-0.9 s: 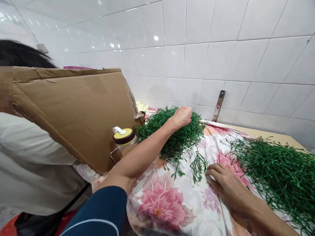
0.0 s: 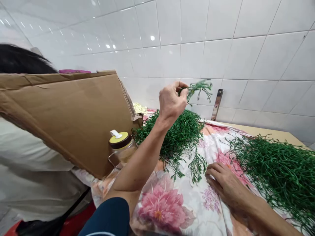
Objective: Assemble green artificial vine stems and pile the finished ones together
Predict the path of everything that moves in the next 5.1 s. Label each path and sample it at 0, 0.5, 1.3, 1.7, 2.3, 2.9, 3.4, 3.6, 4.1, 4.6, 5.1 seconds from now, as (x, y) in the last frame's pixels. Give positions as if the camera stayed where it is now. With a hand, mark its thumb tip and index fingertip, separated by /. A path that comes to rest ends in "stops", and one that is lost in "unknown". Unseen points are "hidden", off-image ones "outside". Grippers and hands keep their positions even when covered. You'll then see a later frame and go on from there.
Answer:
bunch of green vine stems: (199, 89) (231, 139) (234, 148) (227, 151) (233, 145) (227, 142) (218, 170) (212, 182) (224, 185) (221, 188) (200, 176)
left hand: (188, 90)/(189, 89) (224, 133)/(222, 128) (188, 155)/(188, 155) (182, 163)/(183, 164) (225, 152)/(218, 154) (203, 135)/(197, 138) (208, 142)/(203, 144) (208, 142)/(203, 144) (218, 162)/(216, 158) (220, 165)/(217, 161) (221, 162)/(218, 164)
right hand: (209, 178)/(205, 179) (220, 163)/(217, 154) (239, 150)/(237, 153) (230, 154)/(228, 157) (236, 152)/(233, 151) (241, 150)/(242, 149) (241, 189)/(230, 190) (239, 191)/(230, 193) (221, 160)/(220, 160) (232, 153)/(231, 156) (235, 153)/(233, 151)

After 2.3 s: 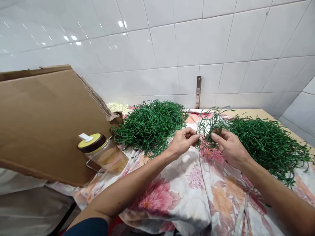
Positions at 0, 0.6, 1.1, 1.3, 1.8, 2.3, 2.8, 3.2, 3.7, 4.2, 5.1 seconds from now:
bunch of green vine stems: (209, 128) (204, 126) (197, 154) (192, 165) (205, 165) (202, 169) (182, 162) (180, 167) (182, 165) (184, 167) (187, 163)
left hand: (202, 135)/(197, 139) (181, 124)/(177, 127) (186, 129)/(183, 132) (186, 129)/(183, 132) (198, 146)/(196, 143) (200, 149)/(198, 146) (198, 145)/(198, 148) (200, 144)/(194, 149) (201, 147)/(195, 149) (205, 148)/(202, 144) (206, 132)/(200, 138)
right hand: (210, 134)/(210, 134) (216, 131)/(218, 130) (217, 165)/(208, 168) (215, 168)/(208, 171) (200, 144)/(201, 144) (209, 136)/(209, 139) (212, 135)/(211, 134) (211, 140)/(208, 133) (212, 136)/(210, 131) (215, 137)/(210, 135) (221, 133)/(215, 123)

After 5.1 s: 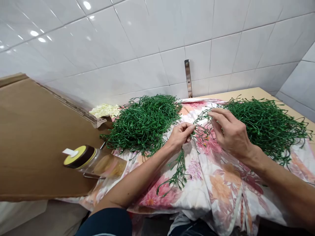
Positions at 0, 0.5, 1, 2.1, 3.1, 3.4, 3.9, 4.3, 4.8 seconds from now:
bunch of green vine stems: (181, 161) (180, 160) (182, 161) (199, 158) (187, 158) (198, 156) (202, 158) (202, 157) (203, 156)
left hand: (198, 125)/(193, 131) (195, 123)/(191, 129) (192, 122)/(190, 127) (193, 123)/(189, 127) (191, 121)/(187, 126) (191, 122)/(188, 127) (196, 126)/(192, 130) (196, 125)/(191, 128) (194, 125)/(190, 128)
right hand: (214, 124)/(206, 115) (199, 136)/(197, 129) (197, 139)/(195, 138) (195, 135)/(194, 137) (199, 132)/(200, 137) (201, 132)/(201, 137) (196, 138)/(198, 142) (196, 135)/(199, 141) (196, 133)/(196, 135)

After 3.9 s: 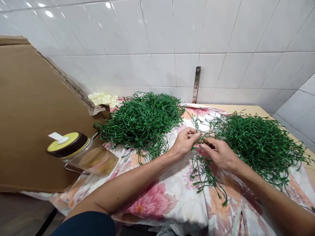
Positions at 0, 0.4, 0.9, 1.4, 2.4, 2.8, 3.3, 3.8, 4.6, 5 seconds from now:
bunch of green vine stems: (204, 167) (205, 165) (206, 164) (205, 167) (201, 159) (201, 159) (203, 164) (203, 162) stops
right hand: (201, 145)/(201, 150) (202, 142)/(203, 149) (202, 139)/(200, 141) (201, 146)/(201, 150) (209, 137)/(208, 145) (217, 132)/(215, 133) (231, 130)/(226, 124) (206, 145)/(204, 147) (204, 142)/(201, 137) (206, 143)/(207, 145)

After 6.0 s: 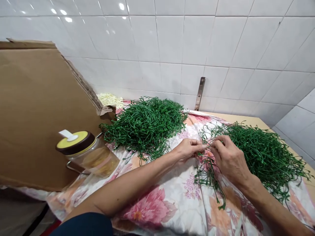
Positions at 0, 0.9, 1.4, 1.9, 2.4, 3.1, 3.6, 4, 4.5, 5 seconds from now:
bunch of green vine stems: (208, 170) (206, 171) (206, 171) (207, 172) (204, 173) (198, 164) (204, 164) stops
left hand: (211, 147)/(204, 149) (207, 141)/(199, 145) (207, 147)/(200, 150) (208, 148)/(201, 151) (204, 148)/(202, 152) (195, 141)/(193, 143) (206, 144)/(199, 147) (206, 146)/(200, 149) stops
right hand: (212, 147)/(212, 148) (207, 154)/(209, 157) (206, 154)/(207, 158) (208, 154)/(207, 154) (206, 157)/(207, 162) (203, 157)/(205, 164) (210, 148)/(205, 146) (205, 151)/(201, 146) (205, 152)/(206, 158) (206, 151)/(206, 155)

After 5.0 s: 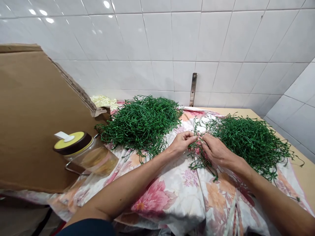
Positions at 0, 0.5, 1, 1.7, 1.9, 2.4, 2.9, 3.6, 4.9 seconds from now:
bunch of green vine stems: (199, 155) (199, 156) (200, 160) (201, 160) (193, 161) (197, 162) (196, 160) (199, 160) (202, 163)
left hand: (200, 138)/(195, 141) (201, 138)/(195, 142) (198, 142)/(195, 145) (199, 139)/(194, 142) (196, 136)/(190, 138) (198, 137)/(198, 137) (196, 135)/(194, 136) (201, 138)/(198, 140) (204, 144)/(200, 147)
right hand: (200, 142)/(201, 147) (200, 145)/(197, 148) (202, 149)/(201, 154) (198, 147)/(199, 153) (196, 149)/(197, 154) (210, 133)/(206, 130) (227, 123)/(225, 118) (204, 140)/(201, 138) (205, 142)/(203, 144)

